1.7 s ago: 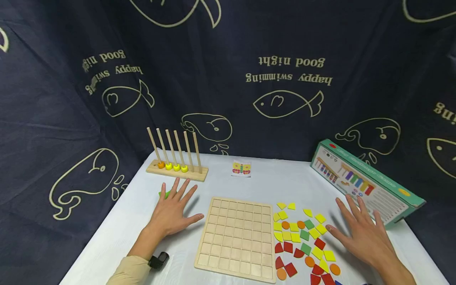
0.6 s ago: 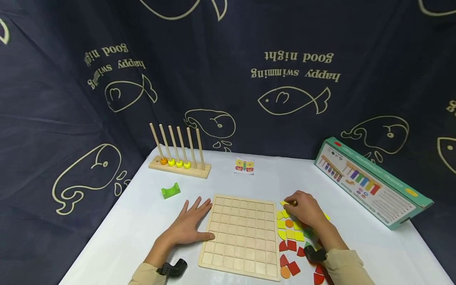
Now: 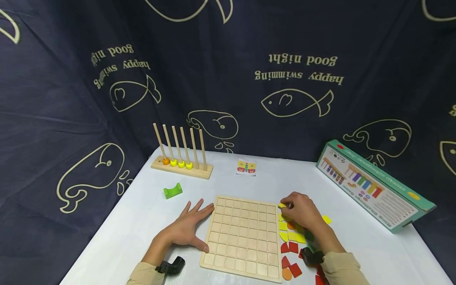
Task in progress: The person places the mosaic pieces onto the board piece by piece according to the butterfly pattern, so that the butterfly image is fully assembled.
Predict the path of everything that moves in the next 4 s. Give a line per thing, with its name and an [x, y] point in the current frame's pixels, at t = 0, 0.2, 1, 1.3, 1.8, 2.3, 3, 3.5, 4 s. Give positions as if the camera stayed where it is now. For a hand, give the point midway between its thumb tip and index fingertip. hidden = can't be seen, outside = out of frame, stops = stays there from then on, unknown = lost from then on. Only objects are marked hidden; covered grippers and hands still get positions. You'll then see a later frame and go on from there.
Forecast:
yellow quarter-circle tile: [281, 206] [274, 204] [230, 206] [222, 208] stops
yellow square tile: [289, 216] [289, 216] [289, 216] [289, 216] [289, 216] [289, 216] [289, 217] [285, 210] [266, 206]
right hand: [282, 208] [274, 207] [231, 208] [223, 209] [222, 211] [246, 210] [289, 218] [284, 213] [266, 208]

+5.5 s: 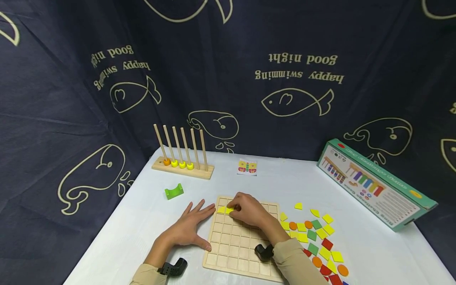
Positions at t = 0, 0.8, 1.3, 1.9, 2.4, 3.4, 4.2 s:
yellow quarter-circle tile: [299, 206] [299, 206] [299, 206] [298, 207] [290, 208] [248, 208] [237, 212]
right hand: [229, 212] [253, 207] [287, 205] [300, 208] [289, 211] [249, 211] [241, 212]

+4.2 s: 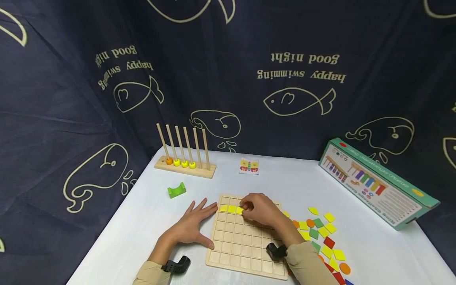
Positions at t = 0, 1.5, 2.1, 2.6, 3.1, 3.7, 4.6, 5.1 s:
orange round tile: [296, 224] [292, 216] [268, 211] [254, 210] [250, 211] stops
right hand: [243, 211] [289, 219] [267, 214] [252, 213] [247, 213] [261, 214] [287, 226] [287, 227]

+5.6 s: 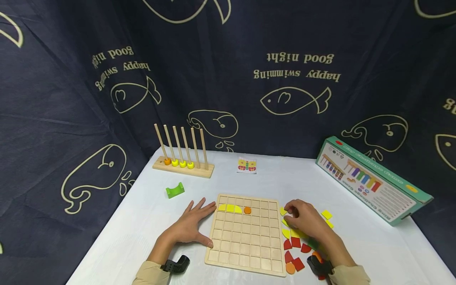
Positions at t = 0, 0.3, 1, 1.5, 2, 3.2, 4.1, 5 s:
yellow quarter-circle tile: [284, 211] [283, 211] [284, 209] [283, 208] [279, 204] [256, 212] stops
right hand: [284, 216] [282, 213] [285, 211] [283, 210] [279, 207] [255, 215] [282, 212] [290, 220]

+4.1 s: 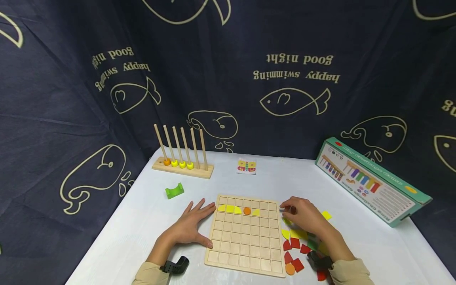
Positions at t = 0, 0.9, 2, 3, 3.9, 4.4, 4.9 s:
yellow square tile: [288, 221] [287, 219] [282, 215] [265, 212] stops
right hand: [282, 213] [289, 220] [282, 218] [265, 216] [281, 225] [284, 233] [288, 229]

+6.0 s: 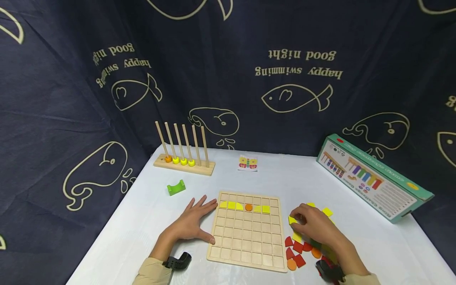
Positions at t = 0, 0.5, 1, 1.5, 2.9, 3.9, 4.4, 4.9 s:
yellow quarter-circle tile: [292, 220] [281, 212] [275, 210] stops
yellow square tile: hidden hidden hidden hidden [291, 209] [258, 209] [248, 209] [236, 212]
right hand: [290, 224] [280, 216] [273, 213] [278, 213] [290, 212] [258, 212] [247, 212] [235, 214]

